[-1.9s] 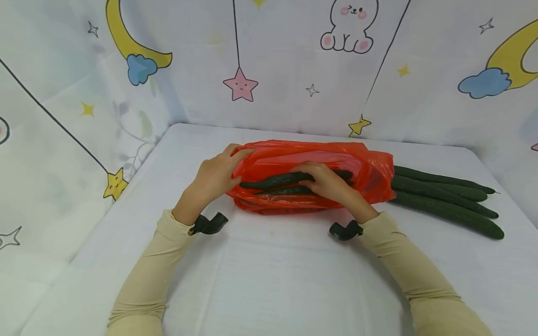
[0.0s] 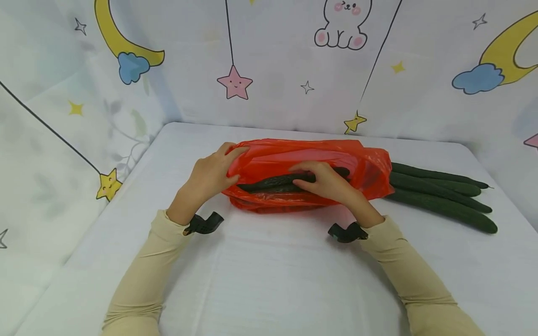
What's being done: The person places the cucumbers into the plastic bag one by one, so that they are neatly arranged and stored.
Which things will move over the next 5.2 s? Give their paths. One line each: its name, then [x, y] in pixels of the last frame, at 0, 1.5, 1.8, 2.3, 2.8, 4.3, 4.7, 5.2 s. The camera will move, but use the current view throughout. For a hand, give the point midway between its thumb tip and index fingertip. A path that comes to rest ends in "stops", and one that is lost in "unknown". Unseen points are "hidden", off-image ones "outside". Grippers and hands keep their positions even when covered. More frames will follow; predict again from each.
right hand: [293, 179] [330, 175] [344, 170] [371, 164] [386, 162] [398, 166] [409, 170] [411, 178]

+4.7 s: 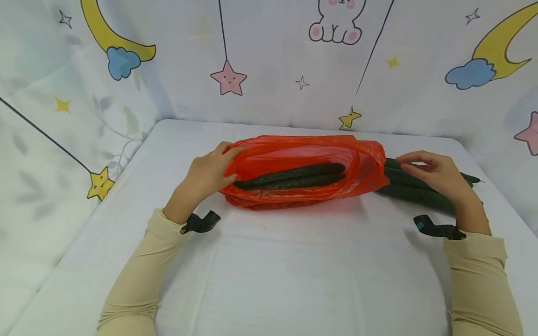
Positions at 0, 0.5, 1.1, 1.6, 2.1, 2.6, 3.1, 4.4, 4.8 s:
thick dark green cucumber: [416, 183] [416, 183] [423, 178] [425, 177] [427, 167] [428, 163] [428, 156] [432, 143] [427, 141]
right hand: [403, 165] [406, 174] [406, 177] [409, 176] [415, 165] [417, 160] [421, 154] [427, 144] [425, 144]

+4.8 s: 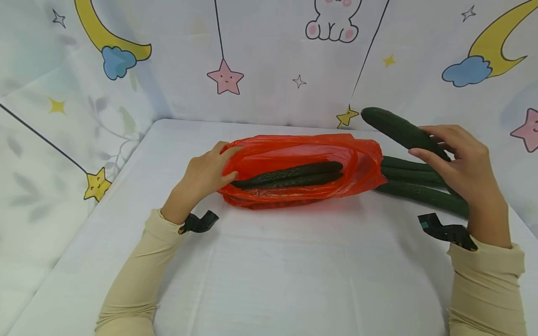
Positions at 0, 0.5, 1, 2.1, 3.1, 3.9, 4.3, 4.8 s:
thick dark green cucumber: [422, 141] [411, 143] [398, 147] [371, 151] [328, 157] [308, 161] [296, 161] [288, 165]
right hand: [421, 143] [412, 147] [403, 152] [384, 162] [341, 168] [319, 167] [306, 166] [292, 166]

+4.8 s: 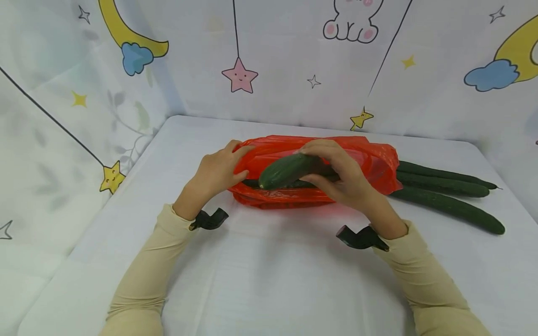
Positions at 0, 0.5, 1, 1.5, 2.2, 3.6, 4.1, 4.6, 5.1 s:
thick dark green cucumber: [303, 165] [298, 166] [295, 163] [293, 160] [289, 159] [293, 165] stops
right hand: [307, 167] [301, 168] [297, 165] [294, 162] [286, 161] [280, 165] [283, 168] [286, 171] [288, 174]

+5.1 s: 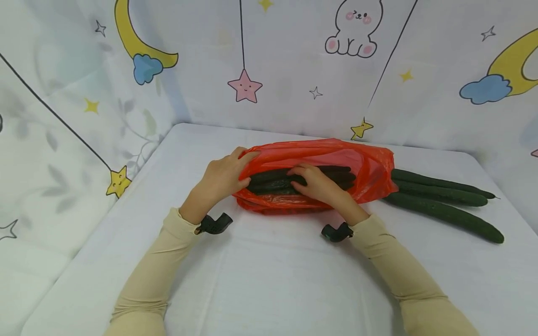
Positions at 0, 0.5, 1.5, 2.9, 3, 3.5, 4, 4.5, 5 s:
right hand: [291, 180] [296, 181] [313, 185] [352, 212] [356, 213] [378, 213] [400, 205] [416, 201] [425, 203]

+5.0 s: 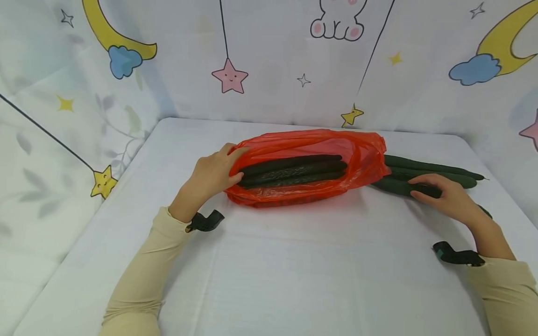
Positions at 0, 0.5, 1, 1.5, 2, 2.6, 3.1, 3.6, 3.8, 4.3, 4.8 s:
curved dark green cucumber: [431, 191] [434, 191] [433, 193] [429, 196] [423, 198] [412, 201] [401, 206] [387, 216] [382, 219] [358, 224] [343, 220]
right hand: [415, 190] [420, 191] [417, 190] [416, 196] [412, 199] [400, 202] [388, 205] [376, 210] [369, 211] [355, 212] [342, 214]

